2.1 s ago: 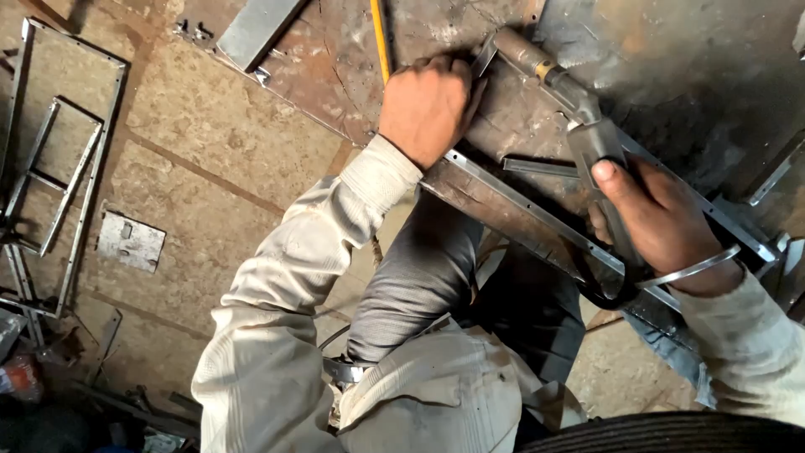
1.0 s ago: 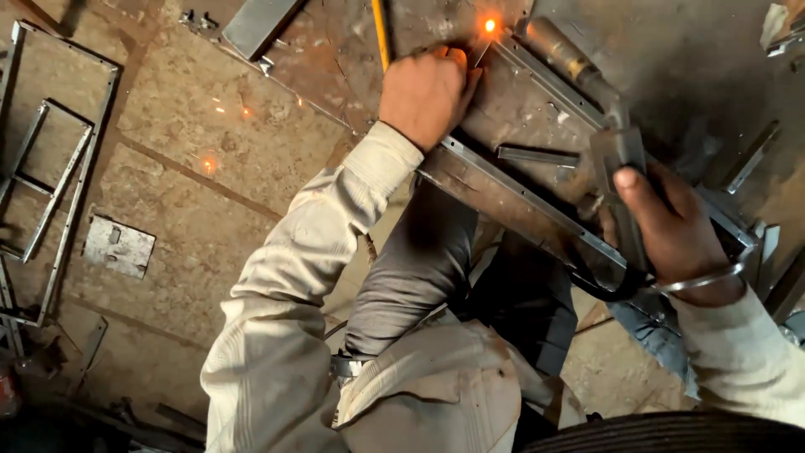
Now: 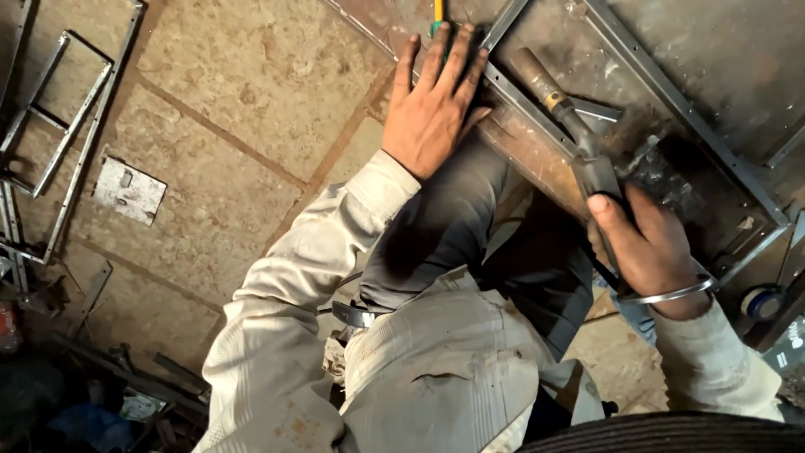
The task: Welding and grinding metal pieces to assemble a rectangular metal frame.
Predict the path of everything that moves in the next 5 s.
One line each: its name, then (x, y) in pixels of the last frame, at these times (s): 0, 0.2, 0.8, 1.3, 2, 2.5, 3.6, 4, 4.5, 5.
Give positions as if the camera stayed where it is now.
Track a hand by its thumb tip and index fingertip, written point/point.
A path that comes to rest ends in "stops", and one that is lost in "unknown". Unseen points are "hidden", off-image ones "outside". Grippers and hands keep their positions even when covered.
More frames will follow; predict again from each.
welding torch with black handle: (594, 170) (586, 147) (586, 148) (560, 156) (556, 157) (540, 142) (714, 260) (748, 284) (727, 277) (708, 299)
short metal tube piece with holes: (591, 109) (591, 109) (591, 109) (591, 109) (591, 109) (591, 109) (591, 109) (572, 119) (664, 169) (649, 204)
left hand: (489, 106)/(481, 43) (488, 99)/(482, 43) (487, 107)/(485, 54) (451, 160)/(443, 129) (407, 175)/(400, 158) (383, 177)/(375, 170) (563, 165)/(562, 137) (550, 127)/(558, 103) (643, 187)/(642, 180) (626, 224)/(629, 205)
right hand: (595, 198)/(595, 206) (581, 185)/(585, 170) (590, 175)/(591, 186) (563, 193)/(574, 203) (553, 188)/(550, 180) (537, 179)/(548, 169) unknown

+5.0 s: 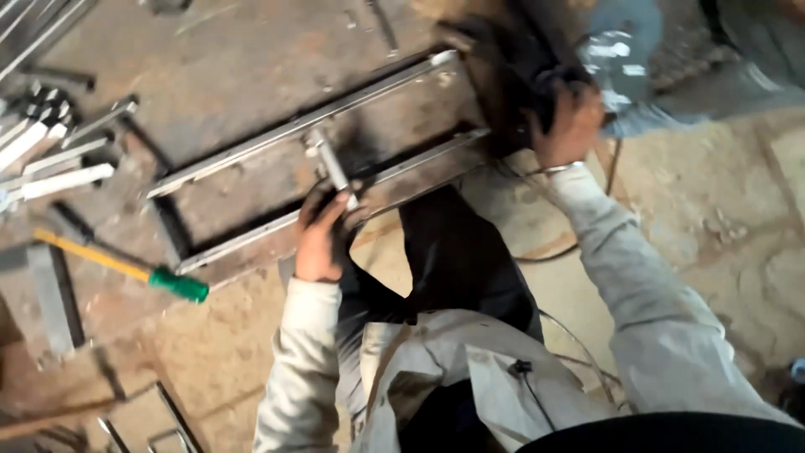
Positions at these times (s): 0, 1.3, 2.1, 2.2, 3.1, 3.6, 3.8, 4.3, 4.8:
welding torch with black handle: (538, 73) (478, 72) (478, 72) (478, 72) (503, 82) (560, 175) (581, 213) (576, 165) (603, 156)
short metal tube piece with holes: (335, 170) (305, 149) (299, 158) (292, 180) (274, 192) (268, 203) (275, 204) (273, 208) (269, 244)
left hand: (339, 200)/(337, 181) (344, 229)/(338, 228) (264, 208)/(250, 196) (284, 209)/(257, 176) (266, 190)/(277, 190) (263, 200)/(271, 203) (273, 199)/(279, 201) (267, 205)/(278, 210) (262, 242)/(270, 232)
right hand: (526, 112)/(556, 80) (304, 153)/(301, 143) (294, 156)/(292, 148) (293, 163)/(290, 153) (509, 107)/(532, 82) (555, 201)/(575, 191) (562, 226)/(569, 224) (558, 184)/(570, 191) (604, 11)/outside

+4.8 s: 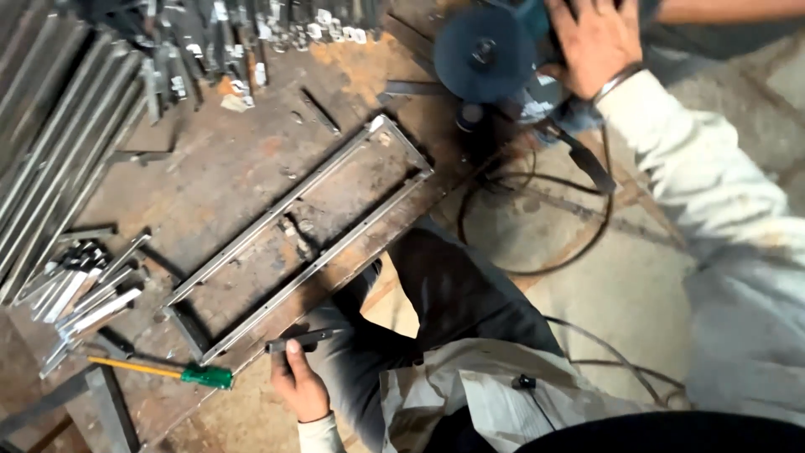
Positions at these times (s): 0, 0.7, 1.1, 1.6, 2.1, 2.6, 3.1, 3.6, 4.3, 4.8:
short metal tube piece with holes: (299, 341) (298, 334) (441, 345) (415, 348) (430, 342) (427, 330) (325, 248) (348, 251) stops
teal angle grinder: (531, 28) (565, 103) (502, 280) (394, 294) (381, 280) (376, 264) (406, 225) (427, 221) (420, 227) (381, 227)
left hand: (291, 342)/(299, 329) (303, 335)/(308, 323) (471, 365)/(444, 321) (451, 363)/(398, 342) (448, 354)/(408, 337) (449, 351)/(408, 325) (333, 251)/(315, 240) (356, 255)/(344, 259) (365, 258)/(345, 250) (365, 256)/(352, 255)
right hand: (549, 63)/outside (562, 170)/(589, 91) (540, 328)/(482, 275) (382, 343)/(372, 295) (367, 302)/(367, 256) (387, 295)/(369, 260) (410, 251)/(401, 217) (441, 267)/(432, 204) (437, 265)/(412, 198) (403, 263)/(375, 198)

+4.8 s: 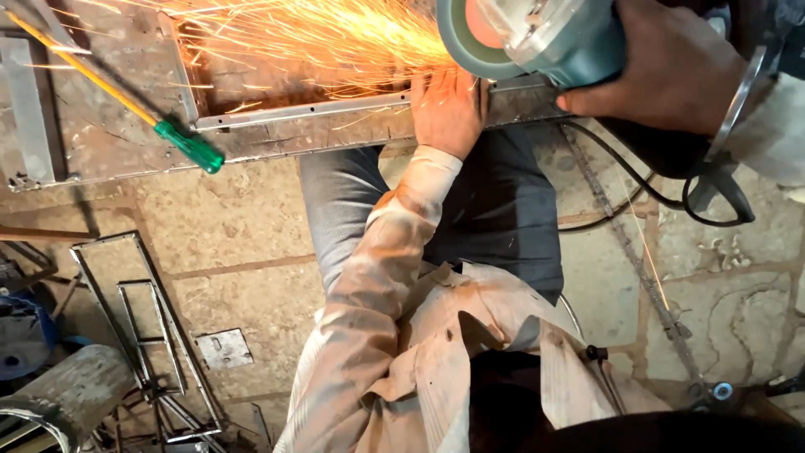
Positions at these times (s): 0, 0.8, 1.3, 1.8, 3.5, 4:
teal angle grinder: (581, 44) (639, 59) (626, 68) (614, 76) (602, 79) (605, 50)
right hand: (571, 108)/outside (616, 122)/(659, 14) unknown

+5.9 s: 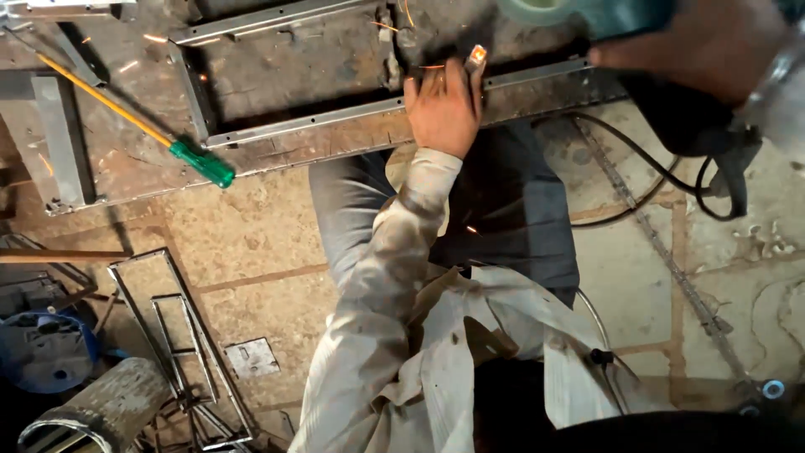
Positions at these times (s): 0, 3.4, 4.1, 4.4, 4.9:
short metal tube piece with holes: (474, 63) (482, 54) (417, 111) (433, 90) (428, 103)
teal angle grinder: (619, 18) (607, 20) (644, 88) (607, 93) (589, 103)
left hand: (479, 72)/(459, 59) (483, 64)/(464, 51) (429, 119)/(439, 122) (435, 112)/(426, 104) (436, 124)/(428, 109)
right hand: (595, 76)/(626, 2) (593, 82)/outside (614, 134)/(631, 63) (568, 151)/(605, 48) (554, 157)/(587, 60)

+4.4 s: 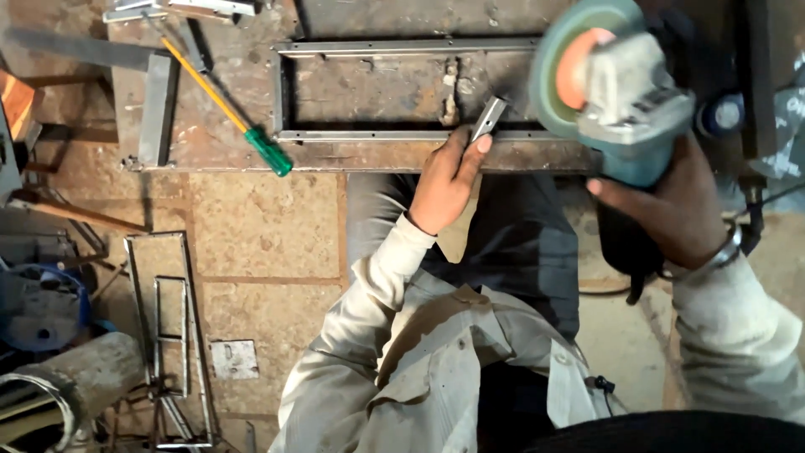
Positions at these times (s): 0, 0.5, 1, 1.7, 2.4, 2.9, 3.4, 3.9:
short metal tube piece with holes: (485, 126) (480, 135) (475, 140) (474, 158) (462, 172) (435, 137) (441, 83) (446, 86)
teal angle grinder: (633, 148) (615, 158) (607, 158) (588, 163) (585, 168) (618, 153) (638, 177) (631, 172)
left hand: (485, 143)/(476, 138) (484, 152)/(477, 142) (467, 149)/(478, 150) (457, 143)/(476, 164) (461, 162)/(469, 166) (427, 130)/(447, 141) (437, 72)/(441, 72) (445, 75)/(430, 75)
right hand: (595, 189)/(634, 116) (580, 197)/(617, 125) (574, 197)/(604, 131) (561, 203)/(586, 132) (571, 215)/(576, 154) (596, 186)/(599, 135) (619, 204)/(631, 159) (615, 197)/(628, 156)

